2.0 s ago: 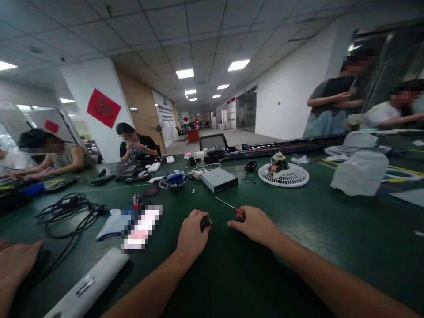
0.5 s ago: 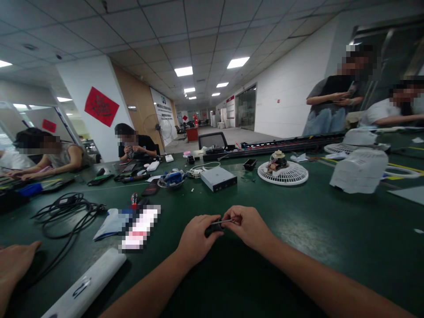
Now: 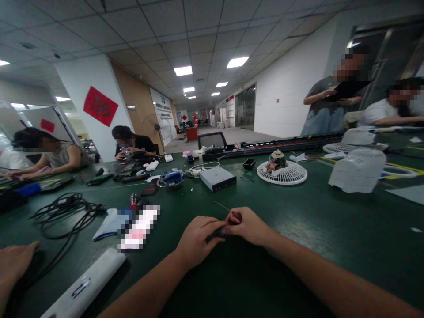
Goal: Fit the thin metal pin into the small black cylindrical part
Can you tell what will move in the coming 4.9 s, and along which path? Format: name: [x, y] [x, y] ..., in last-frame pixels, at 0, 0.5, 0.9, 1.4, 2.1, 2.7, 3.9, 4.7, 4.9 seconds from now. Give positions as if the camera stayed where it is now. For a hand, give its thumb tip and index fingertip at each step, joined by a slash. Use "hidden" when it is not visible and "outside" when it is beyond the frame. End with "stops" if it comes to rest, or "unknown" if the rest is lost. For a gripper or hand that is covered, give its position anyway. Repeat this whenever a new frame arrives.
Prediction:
small black cylindrical part: [216, 233] [217, 227] [202, 218] [204, 220] stops
small round metal cap: [223, 231] [224, 225] [207, 217] [210, 219] [213, 221] [214, 221] [214, 223] [215, 223] [227, 227]
left hand: [222, 240]/[226, 225] [221, 234]/[222, 219] [207, 223]/[205, 213] [210, 225]/[208, 215] [212, 227]/[211, 216] [214, 229]/[213, 218] [212, 229]/[213, 218] [210, 228]/[214, 218] [208, 227]/[210, 217]
right hand: [223, 233]/[229, 228] [227, 210]/[228, 223] [232, 211]/[226, 210] [230, 213]/[227, 213] [233, 214]/[229, 213] [234, 214]/[231, 213] [231, 218]/[229, 222] [233, 217]/[231, 219] [233, 212]/[231, 214]

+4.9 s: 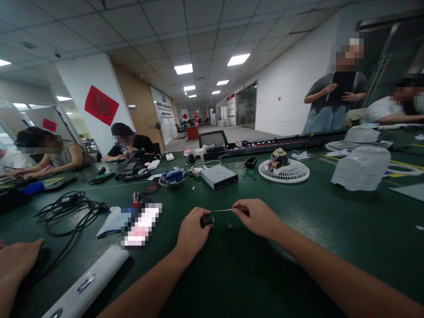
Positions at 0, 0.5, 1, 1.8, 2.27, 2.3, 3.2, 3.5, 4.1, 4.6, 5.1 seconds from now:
small black cylindrical part: [207, 219] [206, 217] [215, 225] [216, 225] [216, 227] [216, 227] [211, 220] [203, 216] [209, 220] [206, 217] [205, 214]
thin screwdriver with red and black handle: [232, 209] [226, 209] [228, 208] [227, 214] [228, 218] [228, 218] [227, 206] [230, 207] [231, 212] [231, 212] [227, 217]
small round metal cap: [229, 225] [227, 227] [223, 221] [222, 223] [222, 227] [222, 227] [218, 219] [208, 214] [215, 219] [235, 235] [230, 237]
left hand: [210, 225]/[212, 215] [210, 221]/[209, 210] [221, 232]/[223, 219] [223, 232]/[224, 218] [223, 235]/[225, 222] [223, 236]/[225, 222] [217, 226]/[217, 214] [210, 220]/[207, 210] [214, 225]/[214, 215] [211, 222]/[210, 212] [209, 216]/[207, 207]
right hand: [235, 210]/[233, 212] [230, 227]/[231, 222] [227, 222]/[228, 220] [226, 224]/[235, 225] [225, 229]/[232, 225] [225, 229]/[233, 225] [231, 207]/[231, 213] [233, 207]/[229, 208] [232, 214]/[229, 214] [232, 209]/[239, 220] [235, 240]/[238, 232]

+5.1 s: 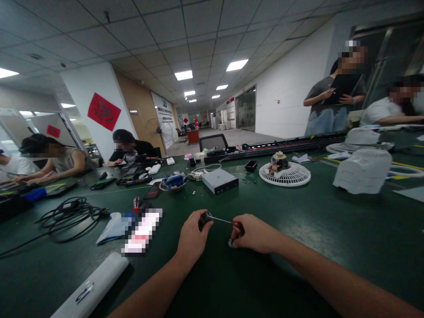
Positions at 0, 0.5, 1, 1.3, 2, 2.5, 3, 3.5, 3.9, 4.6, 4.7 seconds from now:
small black cylindrical part: [205, 219] [218, 232] [216, 233] [207, 221] [209, 222] [211, 227] [210, 226] [208, 225] [216, 230] stops
thin screwdriver with red and black handle: [228, 222] [228, 216] [227, 215] [231, 210] [231, 215] [233, 221] [232, 219] [223, 221] [227, 220] stops
small round metal cap: [231, 243] [225, 231] [223, 230] [213, 218] [215, 221] [217, 225] [225, 224] [224, 226] [222, 227] stops
left hand: [209, 221]/[208, 212] [225, 242]/[226, 225] [223, 238]/[226, 225] [213, 225]/[211, 215] [214, 229]/[214, 216] [215, 232]/[217, 220] [213, 232]/[215, 220] [210, 229]/[210, 217] [220, 237]/[221, 223] [223, 237]/[221, 223] [224, 239]/[222, 224]
right hand: [236, 246]/[239, 238] [229, 229]/[229, 227] [224, 232]/[233, 230] [233, 210]/[236, 219] [232, 214]/[233, 219] [229, 218]/[236, 228] [232, 214]/[241, 225] [228, 228]/[227, 228] [226, 227]/[236, 228] [222, 232]/[232, 227] [223, 233]/[233, 228]

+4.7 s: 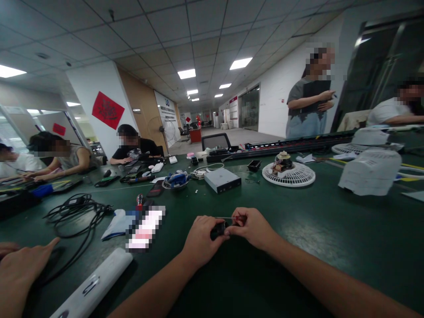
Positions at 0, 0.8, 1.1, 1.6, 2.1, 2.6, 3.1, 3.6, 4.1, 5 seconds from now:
small black cylindrical part: [219, 230] [221, 234] [211, 219] [210, 221] [213, 223] [213, 225] [215, 225] [208, 221] [220, 230] [211, 221]
thin screwdriver with red and black handle: [232, 218] [231, 214] [234, 209] [234, 219] [238, 217] [238, 222] [237, 222] [233, 219] [234, 215] [235, 210]
small round metal cap: [225, 228] [229, 233] [217, 217] [216, 220] [219, 222] [220, 225] [232, 234] [230, 231] [229, 227] [217, 218]
left hand: [227, 238]/[226, 223] [229, 243]/[231, 228] [216, 224]/[214, 214] [214, 225]/[214, 216] [217, 228]/[218, 219] [217, 230]/[219, 221] [219, 232]/[221, 222] [212, 227]/[211, 217] [224, 237]/[225, 223] [217, 225]/[215, 215]
right hand: [226, 232]/[237, 227] [229, 232]/[232, 227] [236, 212]/[237, 218] [235, 218]/[231, 219] [238, 218]/[237, 223] [238, 220]/[239, 226] [238, 221]/[238, 228] [233, 239]/[242, 233] [232, 226]/[242, 227] [238, 211]/[237, 217]

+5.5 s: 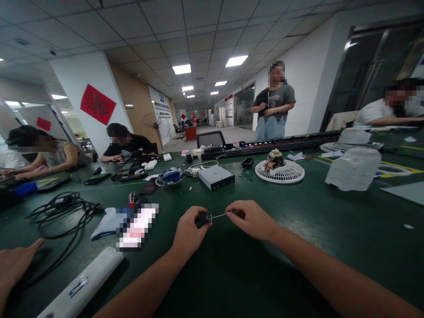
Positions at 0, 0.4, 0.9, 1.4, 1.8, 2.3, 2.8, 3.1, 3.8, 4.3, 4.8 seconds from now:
small black cylindrical part: [203, 219] [206, 220] [202, 220] [211, 228] [213, 229] [215, 234] [203, 216] [202, 217] [205, 220] stops
thin screwdriver with red and black handle: [228, 214] [229, 213] [224, 211] [224, 218] [226, 208] [225, 209] [227, 202] [228, 209] [229, 213] stops
small round metal cap: [209, 217] [228, 223] [224, 224] [220, 224] [219, 229] [222, 233] [209, 214] [208, 215] [212, 219] [214, 219] hidden
left hand: [209, 224]/[208, 214] [210, 226]/[210, 216] [206, 225]/[206, 216] [219, 234]/[218, 220] [220, 234]/[223, 224] [221, 240]/[224, 229] [209, 220]/[207, 210] [208, 221]/[206, 211] [210, 226]/[211, 215] [211, 227]/[213, 217] [208, 225]/[211, 216]
right hand: [228, 214]/[224, 216] [229, 212]/[229, 216] [223, 221]/[228, 223] [222, 224]/[225, 223] [220, 232]/[232, 223] [221, 233]/[232, 223] [230, 204]/[229, 210] [231, 209]/[224, 207] [231, 211]/[228, 214] [230, 211]/[227, 215] [232, 205]/[239, 218]

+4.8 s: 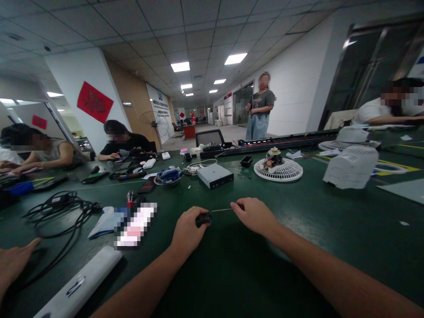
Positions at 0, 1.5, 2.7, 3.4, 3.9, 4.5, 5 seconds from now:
small black cylindrical part: [203, 218] [209, 226] [212, 232] [202, 218] [204, 220] [202, 218] [201, 218]
thin screwdriver with red and black handle: [230, 208] [223, 211] [220, 207] [226, 208] [227, 213] [229, 207] hidden
small round metal cap: hidden [220, 218] hidden [208, 216] [211, 218] [223, 235] [223, 235]
left hand: [206, 223]/[209, 214] [214, 232]/[217, 221] [219, 240]/[222, 228] [208, 222]/[207, 211] [209, 224]/[210, 215] [205, 222]/[206, 213] [205, 223]/[205, 212]
right hand: [231, 203]/[238, 216] [222, 224]/[219, 215] [219, 232]/[222, 222] [228, 209]/[222, 209] [227, 211]/[225, 215] [226, 211]/[225, 208] unknown

